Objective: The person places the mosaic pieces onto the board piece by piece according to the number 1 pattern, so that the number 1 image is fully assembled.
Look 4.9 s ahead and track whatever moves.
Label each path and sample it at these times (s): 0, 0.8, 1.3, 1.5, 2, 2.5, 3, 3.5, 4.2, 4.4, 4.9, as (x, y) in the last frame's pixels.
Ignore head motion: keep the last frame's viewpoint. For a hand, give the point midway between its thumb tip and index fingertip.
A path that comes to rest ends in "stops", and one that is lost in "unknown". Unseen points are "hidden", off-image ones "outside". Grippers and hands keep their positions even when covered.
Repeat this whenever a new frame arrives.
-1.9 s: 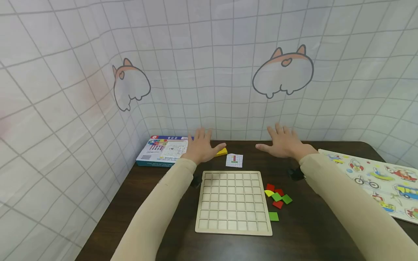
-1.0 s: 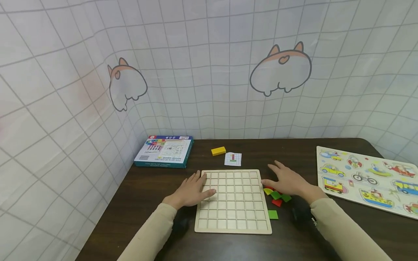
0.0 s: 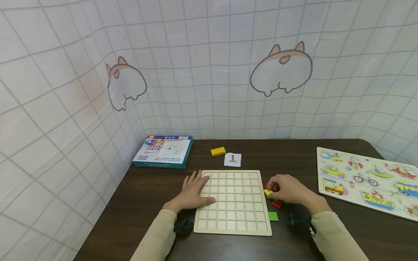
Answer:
yellow mosaic tile: (268, 192) (268, 189) (268, 185) (263, 186) (257, 184) (244, 179) (231, 180) (223, 181) stops
right hand: (265, 191) (264, 188) (264, 185) (260, 186) (254, 183) (241, 179) (230, 178) (222, 179) (221, 180) (224, 180) (241, 178)

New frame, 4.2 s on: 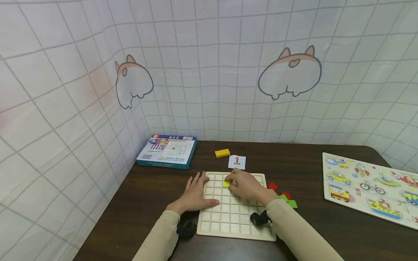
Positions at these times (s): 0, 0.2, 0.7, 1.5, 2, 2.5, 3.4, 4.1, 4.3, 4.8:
red square tile: (272, 186) (272, 186) (272, 186) (272, 186) (272, 186) (272, 186) (272, 185) (272, 183) (271, 181) (263, 182)
right hand: (226, 182) (228, 182) (246, 181) (268, 179) (278, 187) (269, 186) (270, 184) (269, 181) (268, 180) (259, 181)

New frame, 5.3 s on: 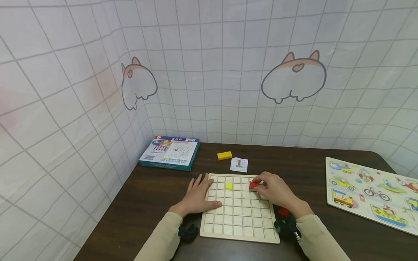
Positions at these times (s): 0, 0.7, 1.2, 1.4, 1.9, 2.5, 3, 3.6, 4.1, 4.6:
red square tile: (253, 186) (243, 186) (238, 186) stops
right hand: (251, 183) (241, 183) (236, 184) (236, 184) (236, 184) (236, 184) (236, 184) (242, 179) (260, 180) (274, 185)

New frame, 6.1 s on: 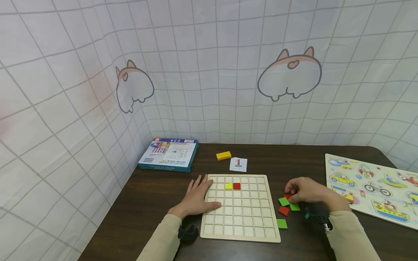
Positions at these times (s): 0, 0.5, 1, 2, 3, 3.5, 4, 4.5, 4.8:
red square tile: (288, 196) (285, 195) (286, 191) (280, 183) (253, 189) (246, 192) (240, 194) stops
right hand: (284, 195) (281, 194) (281, 189) (276, 182) (250, 188) (243, 190) (238, 191) stops

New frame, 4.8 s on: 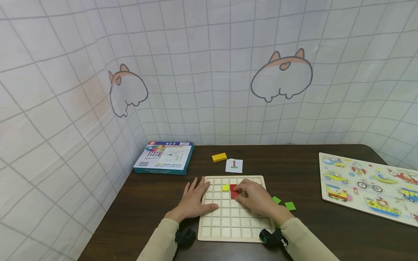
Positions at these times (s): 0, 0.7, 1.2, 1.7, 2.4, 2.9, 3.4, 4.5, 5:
right hand: (232, 193) (232, 192) (239, 190) (253, 184) (266, 184) (268, 186) (274, 194) (277, 207) (278, 204)

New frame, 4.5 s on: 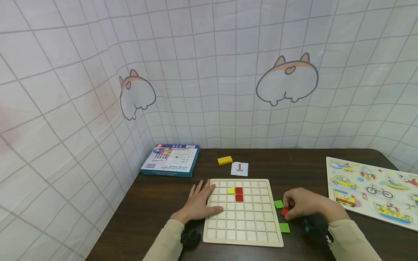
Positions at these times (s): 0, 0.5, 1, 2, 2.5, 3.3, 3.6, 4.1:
red square tile: (285, 212) (286, 208) (286, 209) (284, 201) (276, 195) (260, 197) (257, 198) (251, 200)
right hand: (282, 210) (284, 207) (284, 207) (282, 200) (273, 194) (260, 196) (257, 197) (251, 199)

